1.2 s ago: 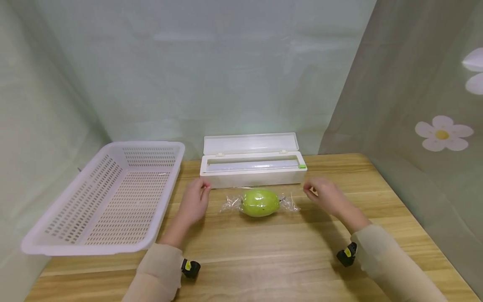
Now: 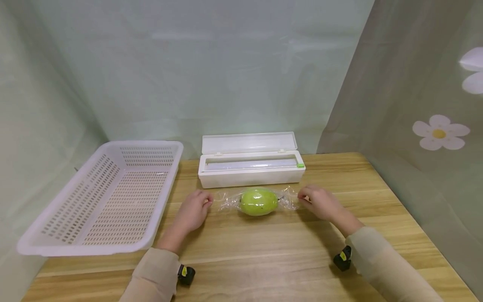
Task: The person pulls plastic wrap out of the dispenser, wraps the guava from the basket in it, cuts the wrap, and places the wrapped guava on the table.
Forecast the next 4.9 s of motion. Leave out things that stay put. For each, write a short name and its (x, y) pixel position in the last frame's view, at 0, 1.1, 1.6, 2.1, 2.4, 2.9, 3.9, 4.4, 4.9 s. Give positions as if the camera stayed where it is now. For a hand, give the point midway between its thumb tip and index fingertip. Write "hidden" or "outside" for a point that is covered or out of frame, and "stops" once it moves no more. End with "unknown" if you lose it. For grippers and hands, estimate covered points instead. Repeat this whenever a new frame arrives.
left hand: (202, 203) (224, 190) (240, 197) (253, 201) (252, 202) (250, 202) stops
right hand: (292, 201) (280, 196) (275, 199) (272, 200) (271, 200) (271, 203) (277, 199) (276, 193) (269, 193)

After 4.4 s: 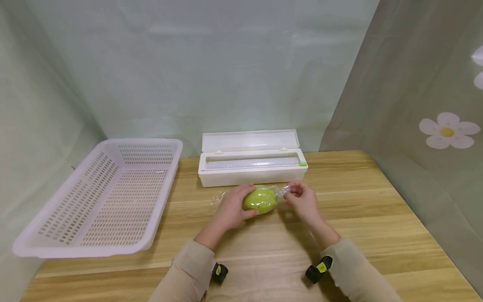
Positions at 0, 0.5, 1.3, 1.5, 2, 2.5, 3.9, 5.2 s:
right hand: (278, 191) (272, 192) (267, 192) (268, 191) (267, 189) (269, 195) (272, 199) (269, 193)

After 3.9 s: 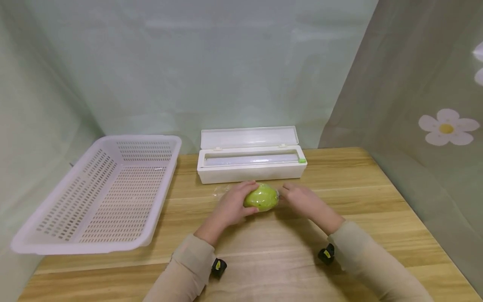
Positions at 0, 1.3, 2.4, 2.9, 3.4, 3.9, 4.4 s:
clear plastic wrap sheet: (261, 196) (261, 196) (250, 196) stops
left hand: (251, 198) (250, 198) (210, 183) (220, 188) (223, 184) (229, 195) (226, 195)
right hand: (271, 197) (269, 190) (254, 194) stops

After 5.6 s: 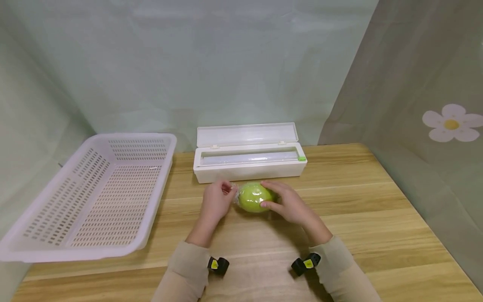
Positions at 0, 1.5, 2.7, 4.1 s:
left hand: (227, 188) (226, 190) (241, 193) unknown

